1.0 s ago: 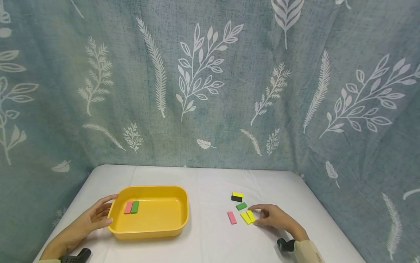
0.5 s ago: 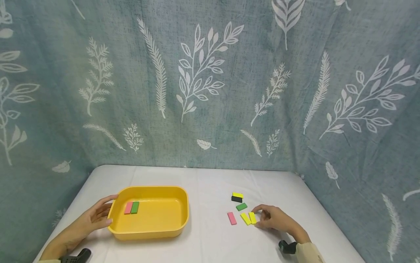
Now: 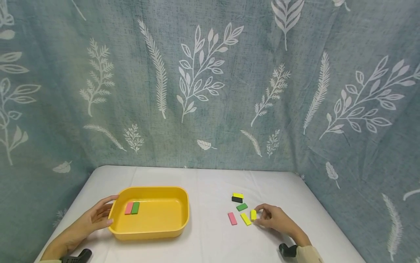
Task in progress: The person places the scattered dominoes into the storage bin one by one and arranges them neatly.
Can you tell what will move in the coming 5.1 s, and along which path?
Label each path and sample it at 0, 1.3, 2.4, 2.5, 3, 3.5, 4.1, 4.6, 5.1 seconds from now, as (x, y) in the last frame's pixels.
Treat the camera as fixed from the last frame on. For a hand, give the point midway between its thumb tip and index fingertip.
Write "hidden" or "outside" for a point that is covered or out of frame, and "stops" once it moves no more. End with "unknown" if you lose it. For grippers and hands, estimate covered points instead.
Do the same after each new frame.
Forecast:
yellow domino: (253, 215) (233, 197) (211, 190) (209, 189) (200, 188) (190, 189) (179, 188) (171, 189) (164, 189)
right hand: (257, 213) (238, 196) (217, 190) (215, 190) (206, 188) (197, 189) (186, 187) (179, 189) (173, 189)

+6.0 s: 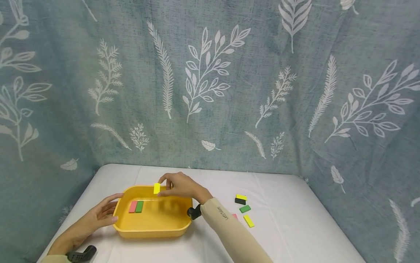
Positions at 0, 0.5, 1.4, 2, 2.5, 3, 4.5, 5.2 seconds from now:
yellow domino: (157, 188) (152, 190) (144, 195) (145, 202) (146, 205) stops
right hand: (165, 187) (160, 189) (153, 193) (154, 200) (155, 203) (154, 203) (180, 191) (207, 191)

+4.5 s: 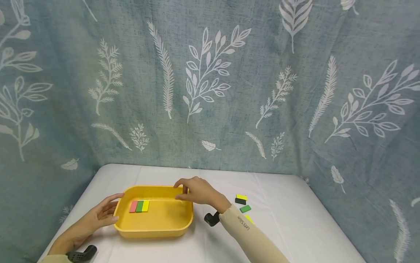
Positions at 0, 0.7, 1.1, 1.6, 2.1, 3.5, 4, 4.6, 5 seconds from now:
right hand: (181, 191) (208, 191) (224, 196) (243, 207) (251, 216) (253, 220) (255, 222) (254, 221) (252, 216)

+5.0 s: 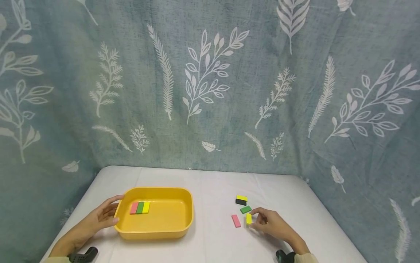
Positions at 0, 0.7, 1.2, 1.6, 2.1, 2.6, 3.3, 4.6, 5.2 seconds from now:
yellow domino: (249, 218) (241, 210) (233, 203) (226, 197) (219, 193) (212, 191) (200, 188) (173, 186) (164, 189)
right hand: (253, 216) (245, 209) (238, 202) (231, 196) (223, 193) (218, 191) (206, 188) (181, 186) (172, 188)

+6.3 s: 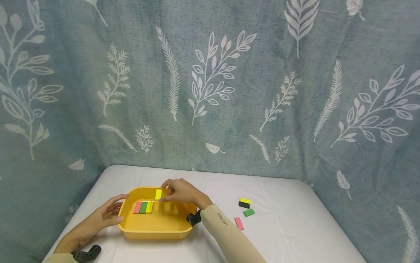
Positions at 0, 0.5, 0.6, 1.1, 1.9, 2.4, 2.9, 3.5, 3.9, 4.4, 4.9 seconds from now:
yellow domino: (159, 194) (156, 197) (157, 199) (155, 205) stops
right hand: (167, 193) (165, 196) (165, 197) (163, 203) (163, 205) (167, 196) (180, 191) (203, 189) (219, 193) (237, 202) (248, 211)

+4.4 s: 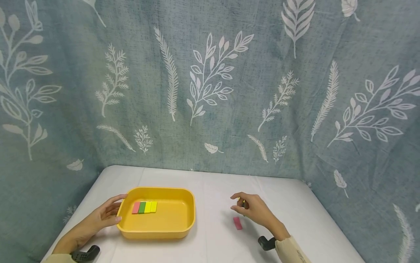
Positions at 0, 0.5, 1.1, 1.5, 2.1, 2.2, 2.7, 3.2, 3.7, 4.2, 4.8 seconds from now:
pink domino: (238, 223) (238, 223) (238, 223) (238, 223) (237, 222) (237, 223) (237, 222) (235, 219) (229, 211) (221, 207) (211, 204)
right hand: (235, 201) (246, 210) (247, 217) (244, 218) (243, 220) (243, 220) (243, 220) (241, 217) (235, 210) (227, 206) (217, 203)

